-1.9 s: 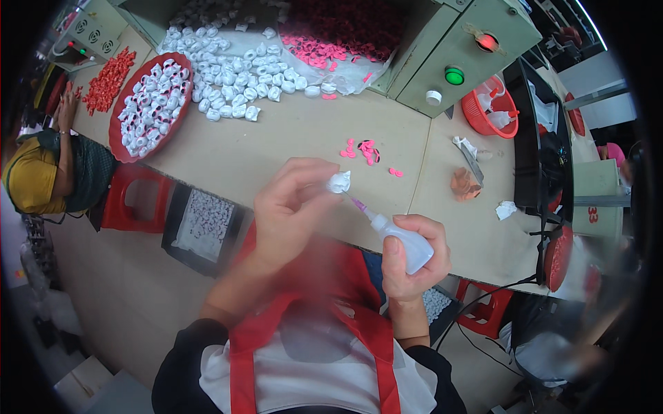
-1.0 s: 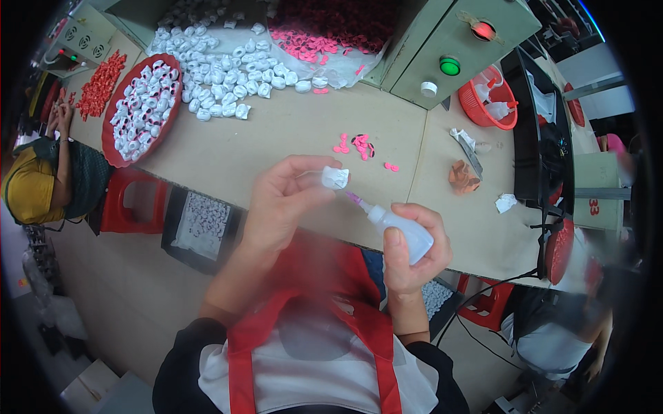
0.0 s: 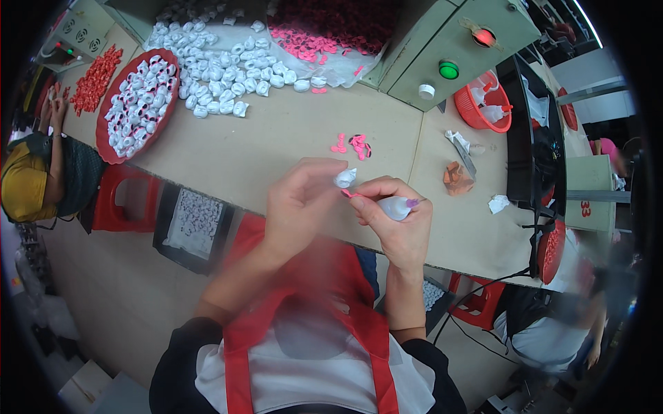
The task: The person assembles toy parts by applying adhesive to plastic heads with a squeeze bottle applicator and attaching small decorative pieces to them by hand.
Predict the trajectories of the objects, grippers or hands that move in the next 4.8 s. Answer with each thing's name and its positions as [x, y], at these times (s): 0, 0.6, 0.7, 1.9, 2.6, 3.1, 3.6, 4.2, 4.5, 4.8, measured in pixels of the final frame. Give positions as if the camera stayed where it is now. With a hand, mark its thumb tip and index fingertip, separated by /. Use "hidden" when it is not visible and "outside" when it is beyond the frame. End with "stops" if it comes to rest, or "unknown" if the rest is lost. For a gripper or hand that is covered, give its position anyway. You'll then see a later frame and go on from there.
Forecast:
glue squeeze bottle: [395, 208] [395, 210] [395, 209] [400, 211] [349, 177] [377, 186] [384, 191] [398, 242] [401, 240] [392, 239]
white plastic toy head: [345, 178] [352, 188] [355, 188] [363, 202] [310, 169] hidden hidden hidden hidden hidden
white plastic toy head: [301, 86] [301, 86] [301, 86] [301, 86] [301, 86] [301, 114] [301, 148] [320, 174] [330, 182] [326, 179]
small pink decorative piece: [348, 194] [359, 197] [362, 197] [364, 192] hidden hidden hidden hidden hidden hidden
left hand: [338, 191]/[340, 168] [344, 197]/[351, 177] [347, 197]/[354, 179] [352, 204]/[353, 192] [298, 170]/[303, 160] [294, 94]/[298, 79] [293, 145]/[301, 130] [321, 192]/[313, 161] [328, 199]/[322, 168] [325, 195]/[321, 165]
right hand: [358, 199]/[362, 192] [361, 201]/[368, 188] [363, 201]/[369, 188] [360, 214]/[375, 192] [310, 182]/[321, 166] [352, 180]/[360, 169] [359, 192]/[372, 169] [384, 240]/[401, 216] [382, 237]/[399, 215] [374, 236]/[389, 213]

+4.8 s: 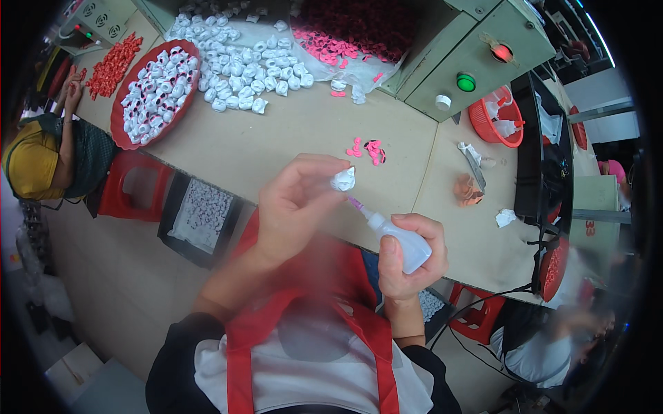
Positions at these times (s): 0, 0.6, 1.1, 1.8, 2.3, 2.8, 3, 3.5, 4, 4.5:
glue squeeze bottle: [403, 243] [419, 242] [409, 216] [384, 158] [394, 202] [385, 198] [388, 199] [403, 200] [416, 190] [409, 191]
white plastic toy head: [343, 180] [350, 183] [338, 176] [321, 167] [335, 173] [339, 179] [343, 177] [363, 175] [370, 184] [355, 188]
left hand: [340, 196]/[339, 167] [345, 200]/[343, 166] [332, 190]/[332, 162] [319, 181]/[315, 156] [331, 186]/[332, 160] [328, 195]/[332, 168] [333, 190]/[341, 168] [359, 181]/[363, 163] [358, 197]/[361, 183] [351, 198]/[351, 183]
right hand: [386, 239]/[402, 218] [404, 235]/[418, 221] [401, 210]/[405, 196] [372, 156]/[379, 149] [355, 193]/[359, 183] [345, 190]/[356, 182] [350, 192]/[359, 174] [373, 188]/[380, 175] [381, 183]/[384, 174] [373, 182]/[376, 172]

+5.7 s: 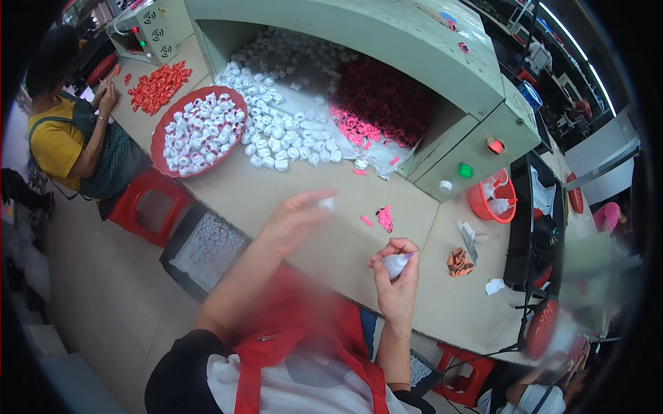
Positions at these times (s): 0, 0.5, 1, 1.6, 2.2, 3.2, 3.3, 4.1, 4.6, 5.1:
glue squeeze bottle: [395, 265] [402, 291] [402, 291] [405, 289] [407, 260] [373, 220] [379, 223] [390, 256] [394, 265] [391, 263]
white plastic toy head: [326, 204] [353, 233] [364, 240] [359, 237] [349, 228] [327, 222] [326, 223] [358, 249] [364, 249] [357, 242]
small pink decorative piece: [367, 220] [367, 220] [367, 220] [367, 220] [367, 220] hidden hidden [358, 255] [366, 257] [358, 249]
left hand: [324, 208]/[329, 192] [348, 246]/[352, 221] [358, 251]/[362, 228] [352, 251]/[356, 225] [343, 241]/[346, 216] [324, 235]/[323, 212] [325, 235]/[324, 213] [347, 259]/[358, 242] [354, 255]/[362, 240] [350, 246]/[356, 231]
right hand: [376, 259]/[393, 242] [390, 287]/[407, 269] [390, 285]/[404, 270] [394, 283]/[405, 270] [399, 260]/[400, 252] [369, 217]/[373, 212] [371, 219]/[375, 214] [360, 258]/[371, 254] [366, 259]/[374, 251] [363, 258]/[373, 247]

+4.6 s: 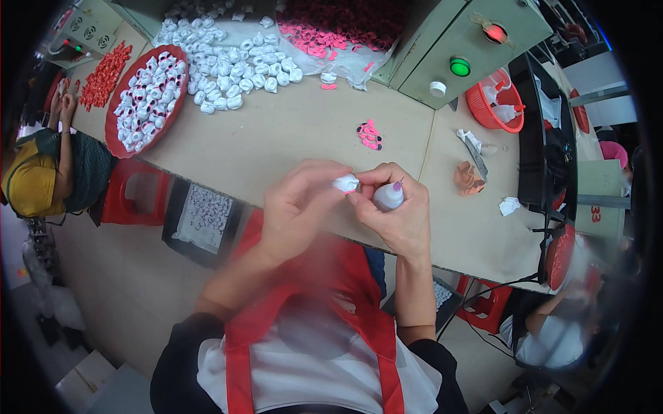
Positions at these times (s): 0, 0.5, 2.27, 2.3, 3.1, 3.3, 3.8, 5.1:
glue squeeze bottle: [388, 197] [385, 195] [401, 191] [403, 191] [415, 237] [414, 233] [405, 231] [396, 143]
white plastic toy head: [328, 78] [328, 78] [316, 88] [314, 96] [343, 174] [344, 175] [336, 171] [324, 172]
left hand: [335, 192]/[342, 172] [328, 182]/[334, 162] [321, 91]/[319, 71] [321, 103]/[318, 83] [340, 188]/[341, 163] [342, 188]/[340, 161] [333, 183]/[333, 158] [322, 182]/[320, 158]
right hand: [352, 194]/[360, 182] [349, 193]/[359, 177] [381, 181]/[396, 163] [381, 181]/[398, 162] [397, 234]/[413, 212] [397, 232]/[411, 210] [387, 229]/[400, 208] [387, 147]/[397, 144]

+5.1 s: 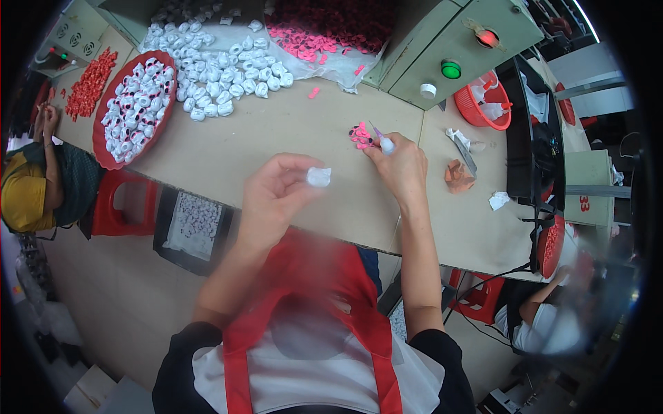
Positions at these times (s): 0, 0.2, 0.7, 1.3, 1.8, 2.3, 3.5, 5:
glue squeeze bottle: [386, 145] [399, 154] [405, 210] [392, 211] [392, 208] [392, 209] [381, 217] [391, 214]
white plastic toy head: [319, 177] [323, 178] [351, 181] [348, 188] [354, 188] [356, 190] [342, 193] [351, 195]
small pink decorative piece: hidden [377, 148] [353, 193] [352, 198] [364, 193] [356, 191] [338, 199] hidden
left hand: [318, 187]/[315, 164] [324, 194]/[321, 166] [343, 196]/[347, 170] [338, 198]/[344, 178] [347, 198]/[352, 177] [343, 193]/[343, 166] [325, 188]/[336, 180] [341, 206]/[352, 180]
right hand: [378, 149]/[387, 146] [380, 157]/[389, 148] [366, 200]/[372, 191] [355, 203]/[359, 186] [363, 200]/[366, 185] [354, 205]/[365, 184] [340, 207]/[353, 196] [356, 211]/[361, 185]

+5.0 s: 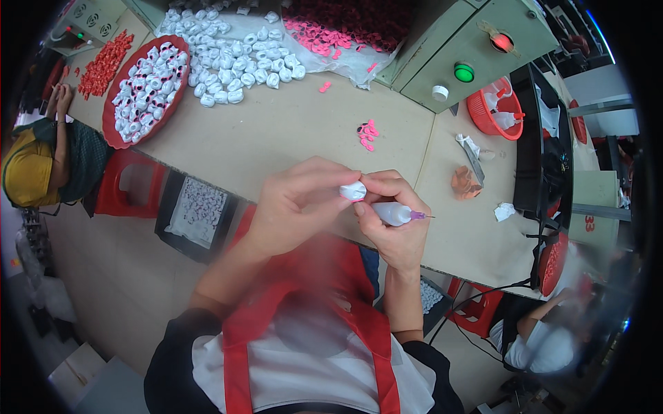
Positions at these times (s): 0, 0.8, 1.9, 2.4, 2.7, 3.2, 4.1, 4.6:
glue squeeze bottle: [393, 213] [385, 190] [408, 241] [405, 240] [410, 237] [416, 240] [380, 152] [387, 195]
white plastic toy head: [298, 71] [298, 71] [341, 172] [348, 175] [343, 171] [346, 173] [331, 171] [342, 177]
small pink decorative piece: hidden hidden hidden hidden hidden hidden [367, 147] [339, 185]
left hand: [342, 201]/[355, 176] [195, 60]/[184, 53] [340, 186]/[339, 157] [343, 188]/[345, 163] [339, 185]/[338, 158] [342, 188]/[339, 159] [330, 184]/[328, 158] [335, 188]/[341, 167]
right hand: [357, 208]/[364, 182] [355, 181]/[356, 168] [392, 238]/[412, 215] [390, 233]/[404, 212] [393, 231]/[407, 212] [403, 234]/[414, 214] [375, 156]/[381, 150] [354, 186]/[361, 181]

